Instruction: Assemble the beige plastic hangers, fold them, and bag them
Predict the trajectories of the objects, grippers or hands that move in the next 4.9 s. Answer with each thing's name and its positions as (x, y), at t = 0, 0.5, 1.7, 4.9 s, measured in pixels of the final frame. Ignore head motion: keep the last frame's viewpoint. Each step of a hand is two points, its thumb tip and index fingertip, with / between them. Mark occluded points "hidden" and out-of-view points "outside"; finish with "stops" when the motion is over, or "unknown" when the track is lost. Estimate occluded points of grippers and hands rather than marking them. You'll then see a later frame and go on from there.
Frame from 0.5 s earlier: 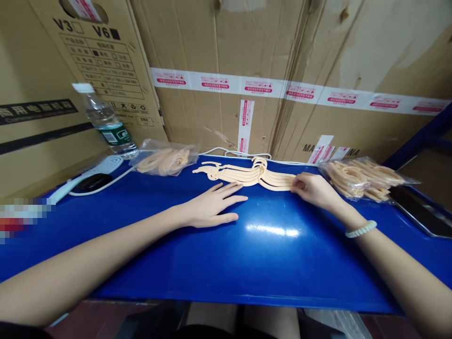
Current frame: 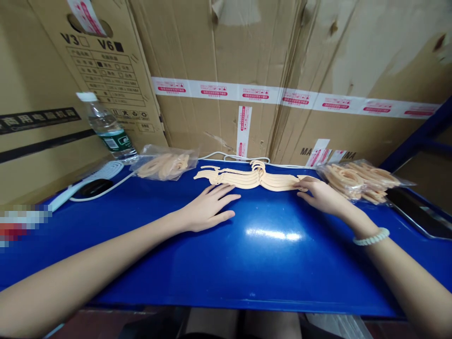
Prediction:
left hand: (234, 213)/(240, 197) (234, 213)/(240, 197) (233, 214)/(241, 214) (233, 214)/(236, 215)
right hand: (298, 190)/(290, 188) (297, 199)/(292, 184) (298, 212)/(289, 201) (351, 177)/(338, 173)

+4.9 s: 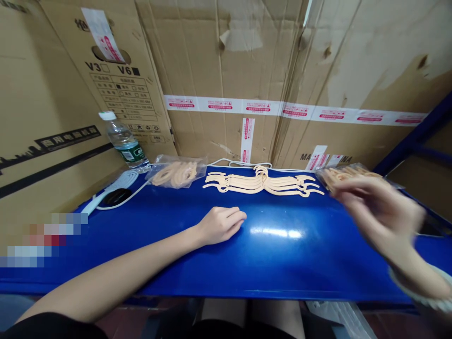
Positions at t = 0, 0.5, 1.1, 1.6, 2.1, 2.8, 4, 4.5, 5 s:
beige folding plastic hanger: (263, 188) (264, 186) (265, 188) (268, 184) (274, 174) (261, 187) (263, 202) (257, 215) (258, 217)
left hand: (241, 219)/(244, 219) (240, 217)/(245, 217) (239, 217)/(244, 216) (241, 216)/(243, 211) (232, 196)/(226, 186) (239, 208)/(240, 195) (238, 197)/(234, 189) (250, 207)/(245, 199) (251, 216)/(247, 209)
right hand: (340, 189)/(331, 185) (297, 197)/(289, 187) (296, 198)/(291, 196) (298, 198)/(298, 200) (305, 195)/(301, 191) (297, 203)/(291, 202) (298, 196)/(294, 192) (265, 208)/(264, 206) (261, 212)/(259, 209)

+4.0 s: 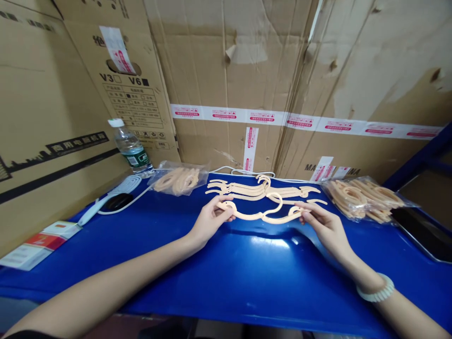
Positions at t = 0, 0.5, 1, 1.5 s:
beige folding plastic hanger: (263, 216) (256, 229) (258, 232) (255, 233)
left hand: (237, 209)/(234, 199) (249, 221)/(244, 211) (250, 231)/(246, 223) (249, 230)/(249, 224)
right hand: (301, 211)/(296, 206) (264, 224)/(264, 220) (260, 228)/(258, 223) (262, 228)/(253, 221)

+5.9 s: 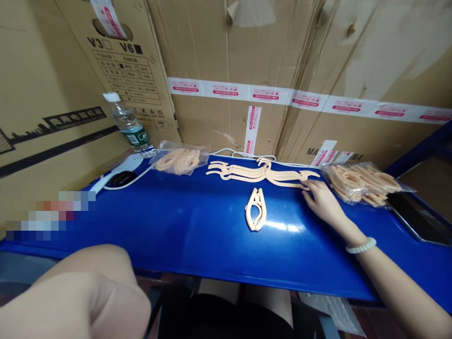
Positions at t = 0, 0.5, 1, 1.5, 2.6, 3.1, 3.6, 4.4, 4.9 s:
beige folding plastic hanger: (266, 177) (265, 177) (265, 177) (283, 156) (257, 180) (260, 184) (263, 209) (260, 211) (258, 212)
right hand: (303, 190)/(299, 183) (301, 192)/(298, 186) (298, 191)/(298, 193) (317, 185)/(315, 178) (307, 198)/(292, 190) (295, 197)/(290, 187) (296, 195)/(291, 192) (272, 218)/(260, 209) (270, 223)/(260, 220)

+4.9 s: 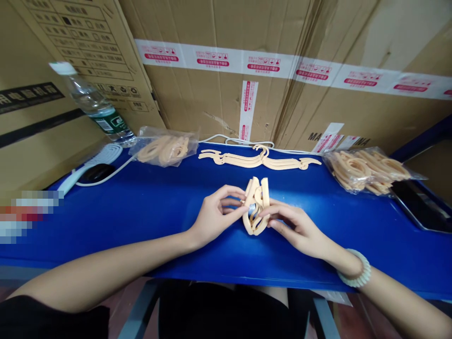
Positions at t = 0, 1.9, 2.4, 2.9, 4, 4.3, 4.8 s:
beige folding plastic hanger: (256, 207) (264, 193) stops
left hand: (249, 207)/(245, 195) (249, 233)/(258, 221) (248, 232)/(257, 221) (238, 223)/(250, 214) (233, 194)/(240, 183) (228, 185)/(232, 180) (231, 187)/(234, 185)

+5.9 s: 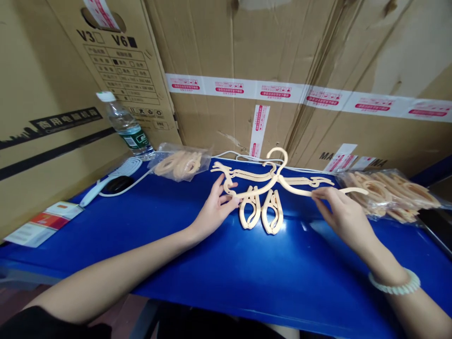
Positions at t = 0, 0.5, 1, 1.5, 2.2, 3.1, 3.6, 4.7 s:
beige folding plastic hanger: (277, 178) (266, 182) (267, 183) (267, 180) (267, 225) (268, 228) (267, 228) (288, 219)
left hand: (238, 199)/(229, 174) (243, 203)/(241, 190) (245, 203)/(238, 189) (244, 202)/(236, 189) (257, 220)/(252, 210) (259, 233)/(258, 232) (258, 229)/(252, 217) (259, 266)/(272, 238)
right hand: (316, 199)/(312, 198) (310, 205)/(302, 199) (316, 204)/(306, 196) (306, 203)/(305, 193) (288, 216)/(293, 213) (276, 246)/(264, 232) (279, 249)/(276, 245) (289, 242)/(284, 203)

